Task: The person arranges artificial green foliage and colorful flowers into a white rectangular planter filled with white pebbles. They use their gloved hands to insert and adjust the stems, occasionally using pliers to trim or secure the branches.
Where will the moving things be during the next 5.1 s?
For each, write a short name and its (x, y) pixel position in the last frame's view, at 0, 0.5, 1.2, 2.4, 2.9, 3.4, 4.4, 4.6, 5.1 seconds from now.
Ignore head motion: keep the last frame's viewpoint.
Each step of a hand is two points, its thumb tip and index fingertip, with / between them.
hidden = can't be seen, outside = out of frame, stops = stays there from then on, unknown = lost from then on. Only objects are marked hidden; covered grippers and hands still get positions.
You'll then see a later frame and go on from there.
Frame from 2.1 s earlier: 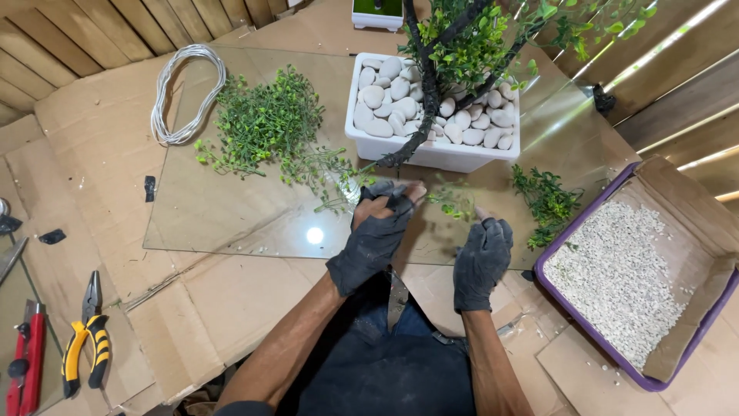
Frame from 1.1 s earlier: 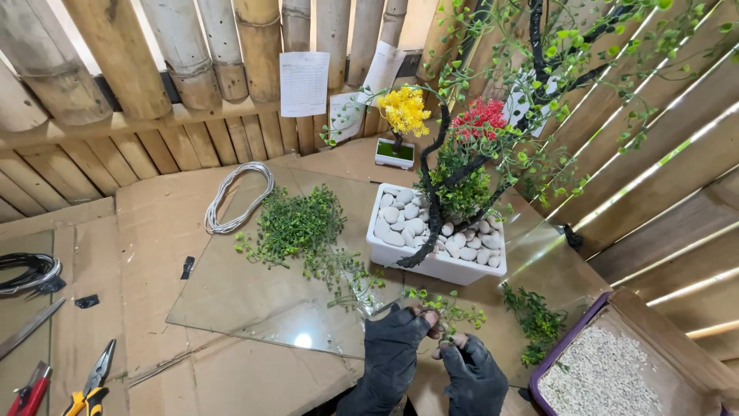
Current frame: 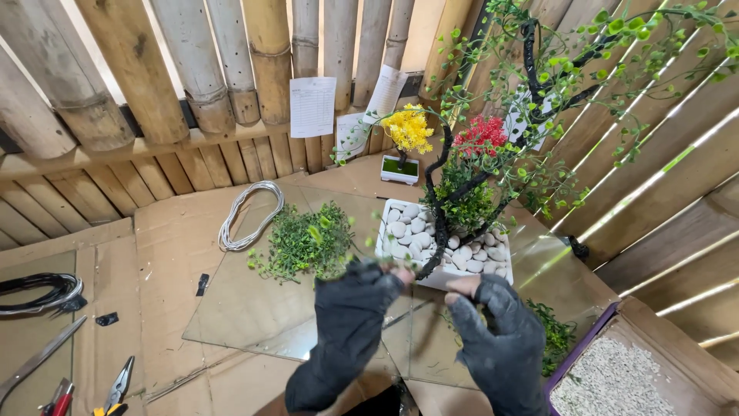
green round-leaf artificial sprig: (352, 248) (399, 35) (421, 45) (406, 52) (390, 61) (388, 61) (386, 68) (387, 67) (382, 72)
left hand: (406, 270)/(401, 273) (429, 68)/(416, 71) (422, 93)/(426, 85) (436, 90)/(432, 92) (432, 90)/(425, 100) (436, 102)/(427, 96) (438, 101)/(425, 114) (436, 102)/(422, 120) (436, 120)/(429, 103)
right hand: (459, 297)/(453, 293) (442, 135)/(456, 120) (438, 115)/(445, 103) (440, 113)/(446, 109) (440, 114)/(445, 114) (440, 114)/(445, 115) (444, 114)/(445, 113) (444, 115)/(444, 111) (449, 114)/(453, 109)

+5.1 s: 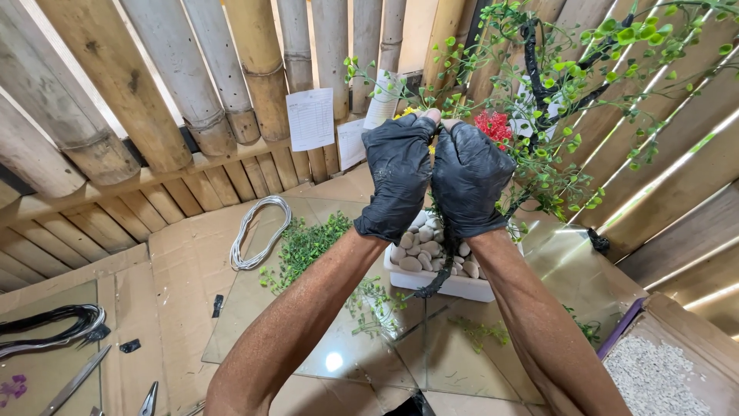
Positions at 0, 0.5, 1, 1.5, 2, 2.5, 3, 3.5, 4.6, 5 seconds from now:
green round-leaf artificial sprig: (376, 83) (373, 101) (378, 82) (364, 100) (370, 152) stops
green round-leaf artificial sprig: (364, 295) (364, 295) (364, 295) (364, 295) (364, 295) (364, 295) (364, 295) (351, 275) (279, 267) (282, 287)
left hand: (437, 127)/(427, 109) (443, 118)/(434, 117) (441, 138)/(429, 116) (434, 109)/(428, 125) (378, 154)/(375, 163) (342, 239)/(348, 250) (376, 301)/(378, 286) (373, 312)/(375, 295) (346, 278)/(350, 265) (357, 280)/(351, 262)
right hand: (447, 126)/(450, 121) (450, 124)/(448, 135) (447, 126)/(445, 134) (440, 142)/(446, 127) (480, 257)/(485, 248) (504, 376)/(509, 374) (493, 394)/(493, 375) (491, 394)/(490, 376) (488, 385)/(488, 377) (486, 378)/(490, 370)

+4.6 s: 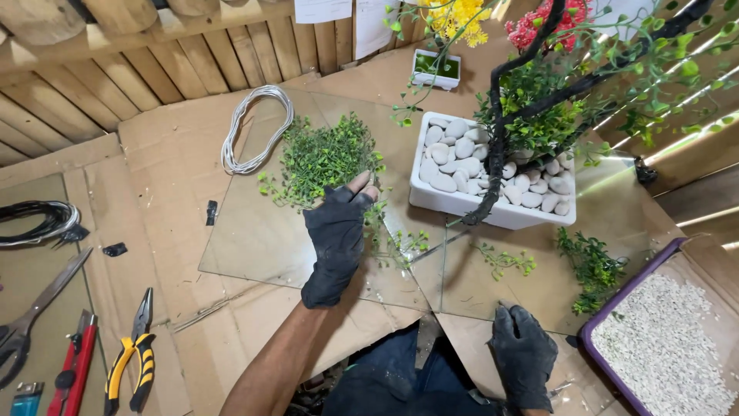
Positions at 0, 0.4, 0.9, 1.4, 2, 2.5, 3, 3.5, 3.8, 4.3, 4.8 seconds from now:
green round-leaf artificial sprig: (374, 214) hidden (494, 292) hidden outside outside outside outside outside outside outside
left hand: (362, 195)/(367, 180) (380, 200)/(371, 177) (446, 233)/(443, 197) (526, 157)/(567, 130) (513, 69)/(550, 18) (522, 42)/outside (513, 62)/(548, 21) (542, 31)/(553, 4) (557, 7)/outside (547, 17)/outside (544, 13)/outside
right hand: (501, 314)/(502, 306) (504, 309)/(508, 301) (463, 300)/(465, 266) (514, 228)/(519, 238) outside outside outside outside outside outside outside

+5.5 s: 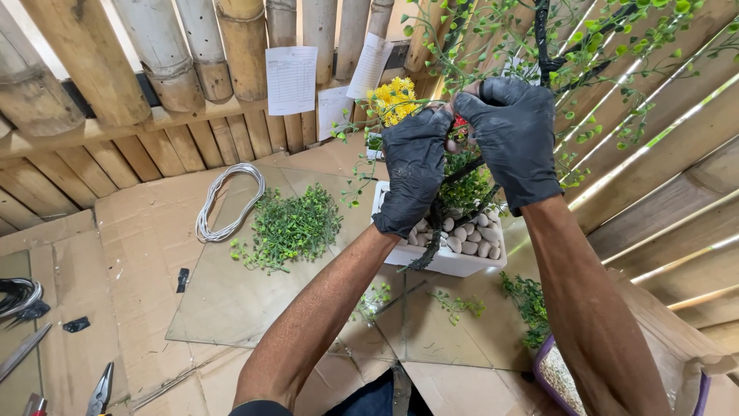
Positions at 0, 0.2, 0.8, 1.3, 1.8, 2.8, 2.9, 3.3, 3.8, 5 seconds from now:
green round-leaf artificial sprig: (445, 52) (447, 51) (457, 57) (468, 59) (466, 61) (466, 63) (466, 61) (463, 60) (453, 64) (441, 81)
left hand: (449, 133)/(452, 108) (452, 123)/(451, 107) (447, 119)/(455, 111) (458, 137)/(456, 112) (462, 131)/(457, 129) (451, 147)/(452, 112) (457, 147)/(450, 110) (457, 138)/(445, 104) (454, 146)/(446, 112) (308, 288)/(312, 272)
right hand: (457, 91)/(456, 106) (460, 89)/(463, 87) (459, 90)/(459, 91) (465, 98)/(474, 91) (467, 95)/(472, 91) (458, 95)/(456, 107) (457, 95)/(455, 103) (456, 95)/(453, 103) (458, 103)/(455, 103) (471, 329)/(464, 338)

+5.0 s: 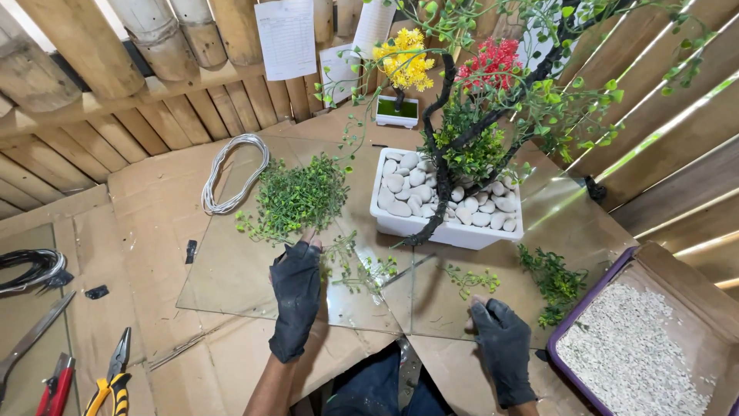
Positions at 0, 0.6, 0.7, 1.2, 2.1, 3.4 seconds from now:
green round-leaf artificial sprig: (374, 274) (374, 274) (374, 274) (374, 274) (407, 266) (405, 275)
left hand: (305, 256)/(310, 241) (284, 272)/(293, 259) (277, 271)/(300, 255) (280, 275)/(292, 261) (289, 272)/(302, 264) (374, 285)/(376, 272)
right hand: (474, 301)/(466, 310) (467, 301)/(470, 319) (466, 301)/(472, 324) (411, 287)/(416, 284) (431, 272)/(433, 267) (426, 272)/(425, 266)

